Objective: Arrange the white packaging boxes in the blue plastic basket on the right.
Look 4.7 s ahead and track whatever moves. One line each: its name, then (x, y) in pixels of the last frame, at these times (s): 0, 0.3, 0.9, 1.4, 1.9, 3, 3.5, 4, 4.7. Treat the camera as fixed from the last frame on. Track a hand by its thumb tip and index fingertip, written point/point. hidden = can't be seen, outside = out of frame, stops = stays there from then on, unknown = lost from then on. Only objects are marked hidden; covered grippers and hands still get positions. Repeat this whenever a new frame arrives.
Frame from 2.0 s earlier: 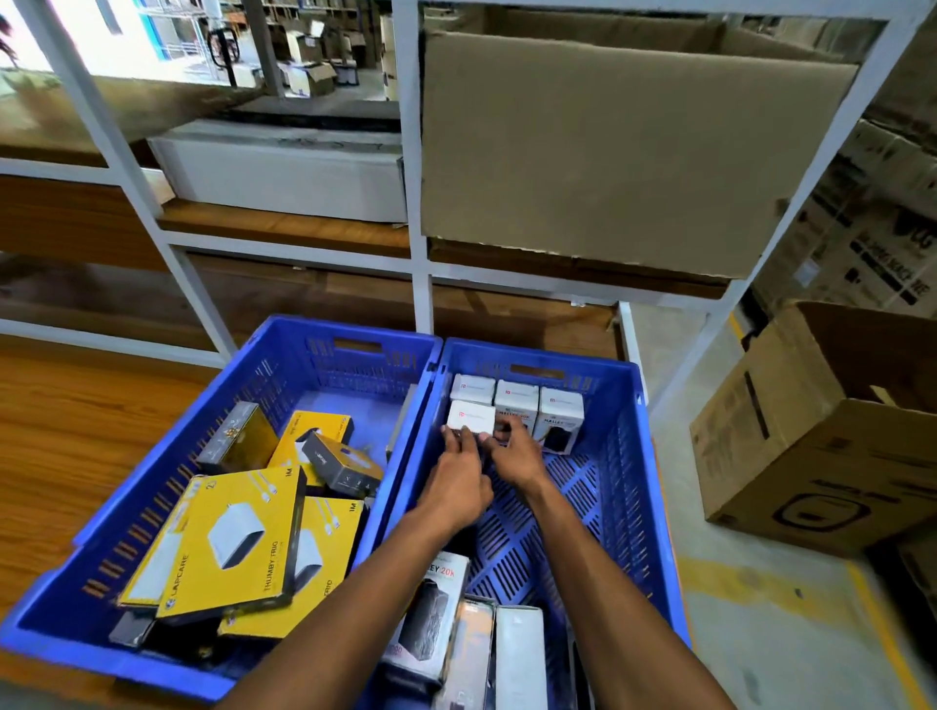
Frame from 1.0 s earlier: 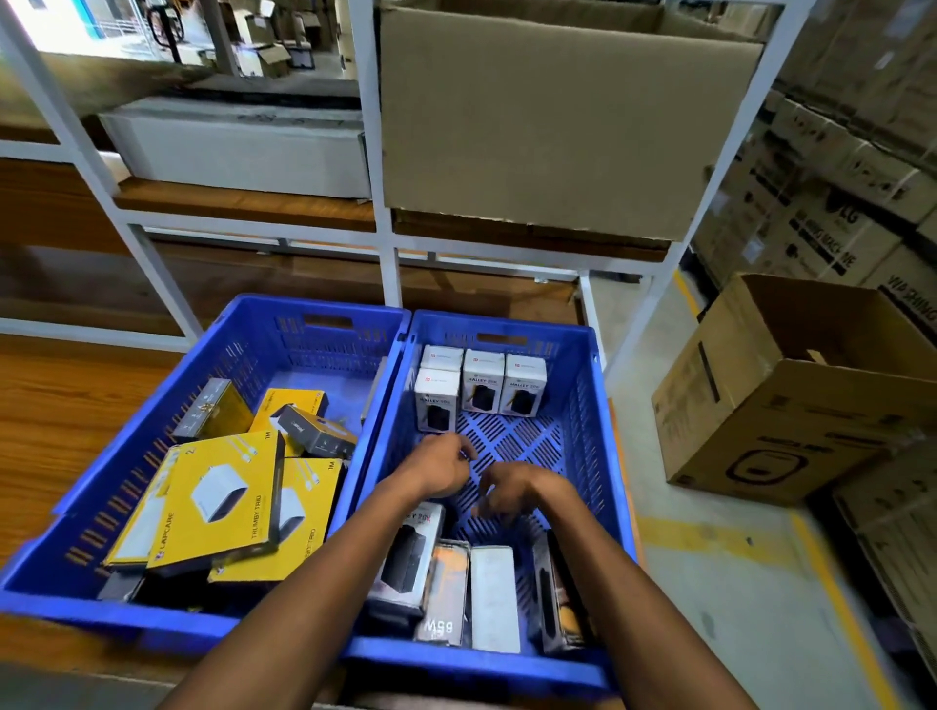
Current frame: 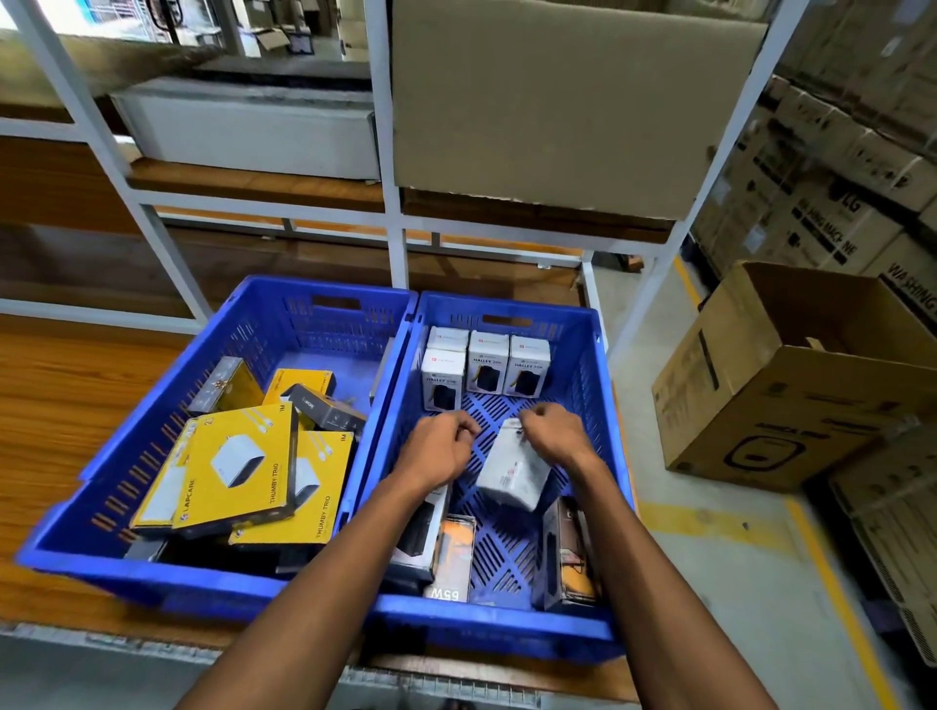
white charger box: (514, 466) (511, 434) (492, 405) (511, 408) (509, 403) (503, 384) (499, 375) (494, 375) (490, 373)
left hand: (464, 432)/(478, 437) (499, 416)/(494, 396) (482, 399)/(475, 384) (472, 431)/(492, 415) (479, 429)/(494, 407) (489, 394)/(484, 353) (470, 393)/(496, 358) (464, 402)/(483, 358) (585, 560)/(589, 501)
right hand: (524, 415)/(522, 430) (545, 405)/(521, 414) (524, 378)/(493, 404) (521, 405)/(525, 405) (514, 399)/(528, 416) (515, 407)/(529, 385) (496, 411)/(498, 393) (498, 412)/(507, 392) (556, 428)/(536, 415)

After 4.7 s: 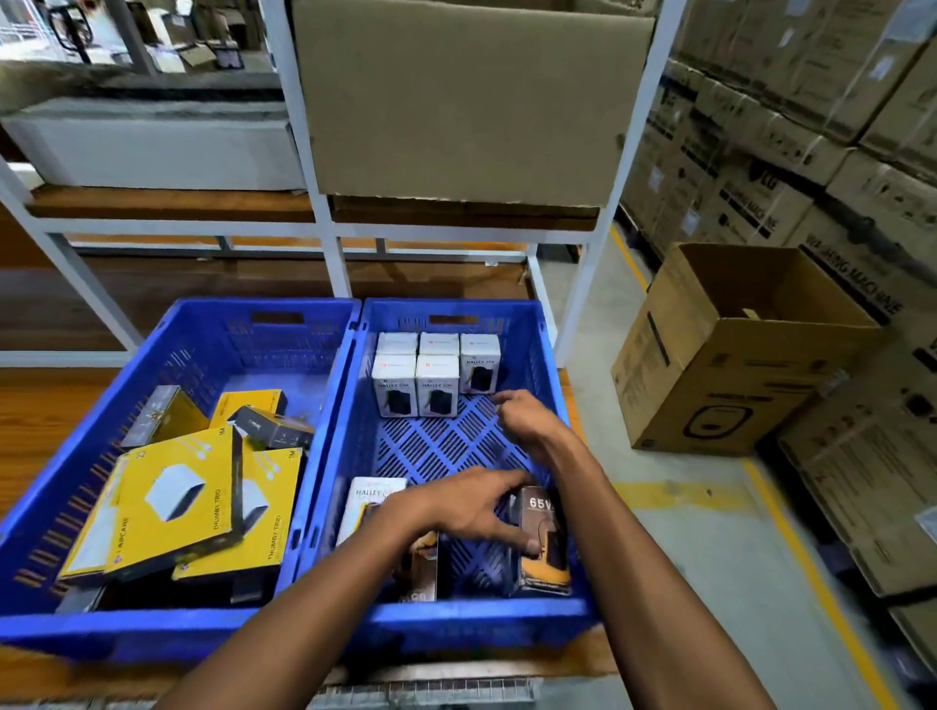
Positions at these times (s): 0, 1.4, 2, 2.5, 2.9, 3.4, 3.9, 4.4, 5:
white charger box: (539, 539) (459, 415) (463, 399) (458, 415) (484, 398) (479, 387) (479, 383) stops
white charger box: (367, 508) (367, 508) (367, 508) (367, 508) (367, 508) (367, 508) (367, 508) (367, 508) (404, 494)
left hand: (541, 544)/(544, 487) (419, 393)/(436, 402) (436, 401)/(437, 392) (446, 406)/(438, 372) (443, 422)/(439, 402) (436, 412)/(433, 397) (428, 422)/(435, 401) (424, 416)/(438, 410) (398, 392)/(419, 402)
right hand: (509, 420)/(490, 410) (480, 384)/(466, 388) (505, 371)/(477, 385) (468, 423)/(473, 374) (486, 416)/(510, 385) (496, 409)/(506, 375) (493, 413)/(503, 395) (415, 508)/(418, 461) (418, 467)/(429, 450)

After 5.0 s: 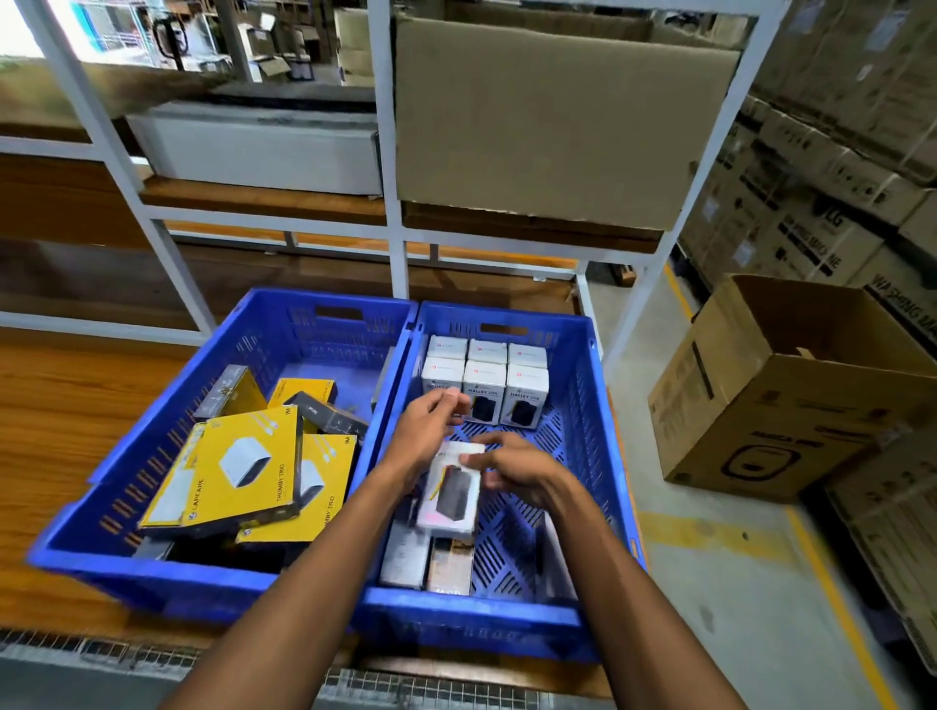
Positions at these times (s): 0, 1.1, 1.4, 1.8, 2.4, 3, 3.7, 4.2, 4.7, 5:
white charger box: (451, 489) (488, 430) (474, 424) (452, 403) (439, 401) stops
white charger box: (451, 565) (451, 565) (451, 565) (451, 565) (451, 565) (451, 565) (486, 494) (511, 421) (499, 421) (492, 422)
left hand: (451, 392)/(469, 403) (474, 434)/(467, 412) (465, 438)/(453, 414) (465, 434)/(431, 396) (455, 450)/(441, 415) (442, 442)/(457, 425) (453, 436)/(464, 421) (486, 413)/(487, 395) (475, 425)/(474, 414) (473, 429)/(475, 418)
right hand: (463, 466)/(473, 451) (502, 430)/(505, 393) (480, 448)/(483, 400) (465, 422)/(477, 393) (466, 440)/(457, 416) (447, 520)/(460, 502) (507, 451)/(508, 459) (520, 423)/(499, 441) (523, 408)/(500, 418) (517, 409)/(491, 426)

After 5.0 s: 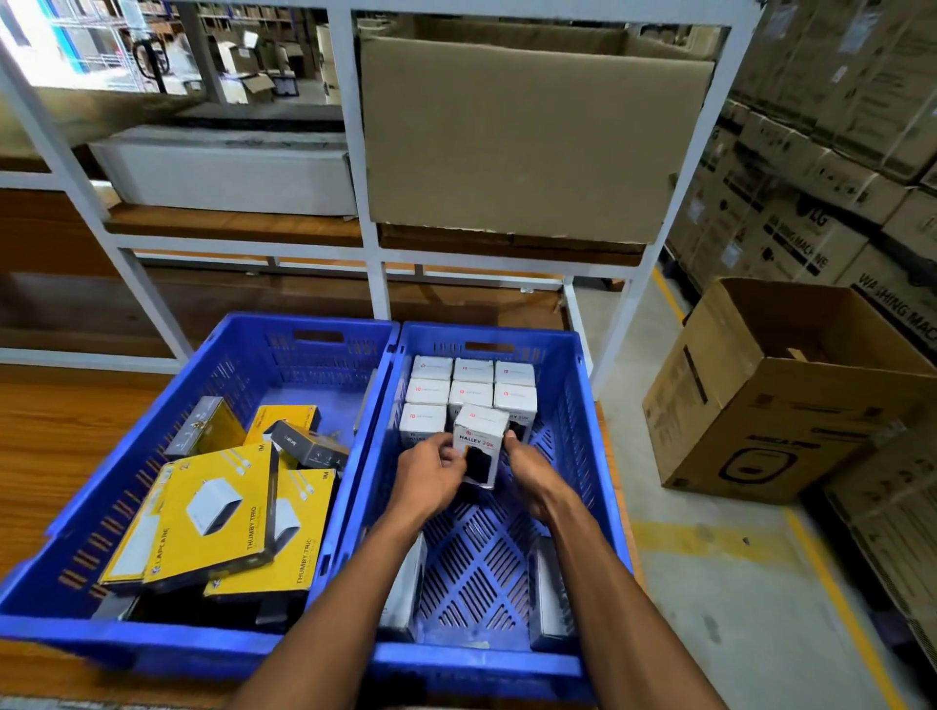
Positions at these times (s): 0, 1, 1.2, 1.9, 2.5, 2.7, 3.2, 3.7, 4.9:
white charger box: (549, 593) (549, 593) (549, 593) (549, 593) (549, 593) (549, 593) (549, 593) (549, 593) (526, 521)
left hand: (459, 455)/(461, 443) (448, 467)/(458, 463) (446, 485)/(459, 480) (430, 470)/(428, 444) (447, 486)/(455, 461) (452, 489)/(461, 459) (448, 485)/(456, 456) (525, 546)/(537, 519) (515, 526)/(495, 500)
right hand: (504, 431)/(479, 449) (483, 473)/(478, 479) (484, 479)/(484, 474) (458, 485)/(457, 465) (518, 471)/(514, 459) (525, 451)/(531, 426) (526, 456)/(526, 440) (548, 474)/(539, 469) (551, 425)/(541, 431)

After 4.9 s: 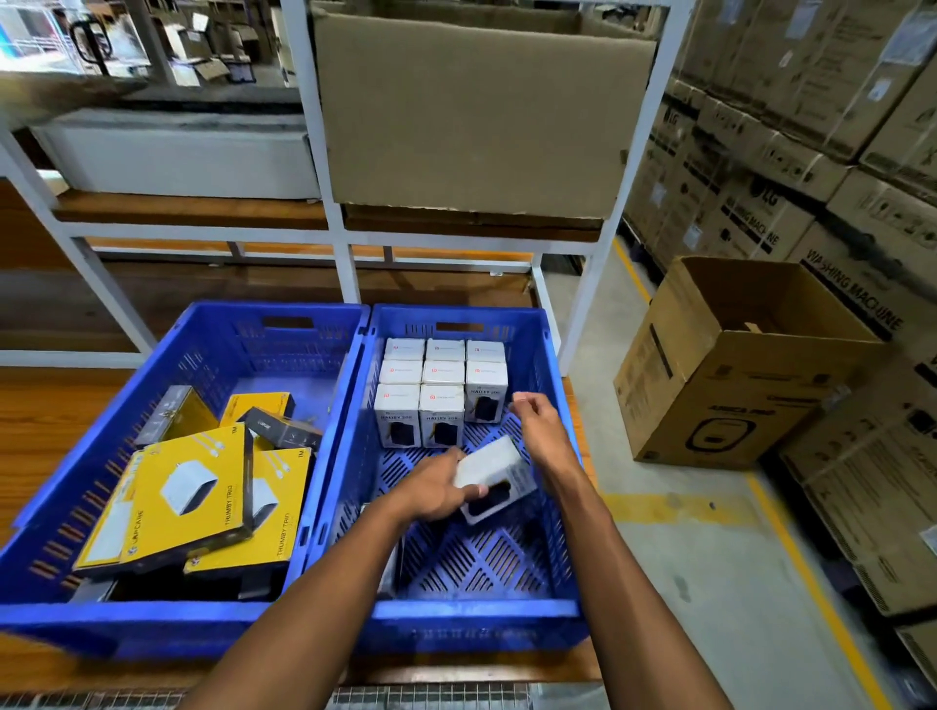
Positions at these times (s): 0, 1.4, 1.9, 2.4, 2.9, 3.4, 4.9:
white charger box: (493, 479) (485, 411) stops
left hand: (487, 492)/(468, 470) (470, 459)/(461, 422) (476, 468)/(466, 424) (469, 467)/(454, 422) (471, 467)/(455, 423) (439, 455)/(430, 428) (426, 547)/(412, 516)
right hand: (518, 394)/(509, 402) (495, 420)/(506, 391) (491, 430)/(491, 401) (476, 394)/(505, 381) (474, 395)/(502, 384) (497, 376)/(524, 392) (441, 463)/(437, 474)

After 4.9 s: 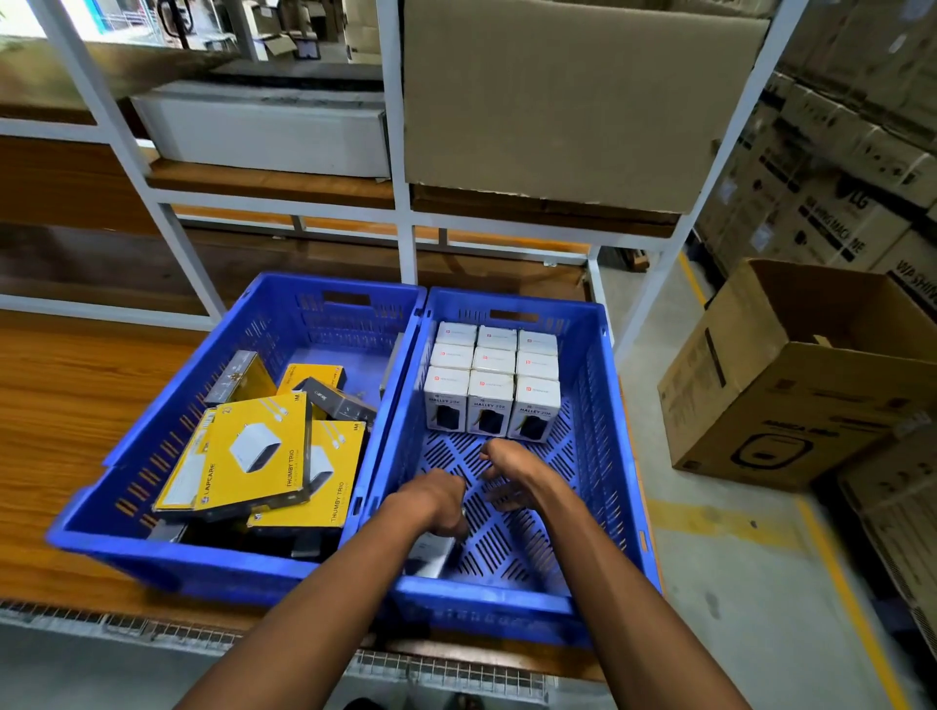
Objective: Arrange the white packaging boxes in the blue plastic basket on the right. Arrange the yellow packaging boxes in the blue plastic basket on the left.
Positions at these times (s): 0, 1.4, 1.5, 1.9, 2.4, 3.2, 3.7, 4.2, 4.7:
white charger box: (430, 552) (469, 423) (465, 423) (441, 417) stops
left hand: (469, 531)/(456, 500) (456, 458)/(486, 416) (454, 451)/(472, 418) (453, 459)/(453, 441) (452, 473)/(455, 466) (318, 391)/(337, 379) (222, 413)/(240, 401) (255, 360)/(271, 351) (260, 343)/(279, 338)
right hand: (489, 451)/(483, 461) (468, 449)/(474, 412) (465, 446)/(473, 410) (471, 457)/(467, 428) (483, 466)/(467, 441) (378, 401)/(367, 395) (311, 412)/(301, 405) (354, 361)/(343, 345) (300, 371)/(320, 358)

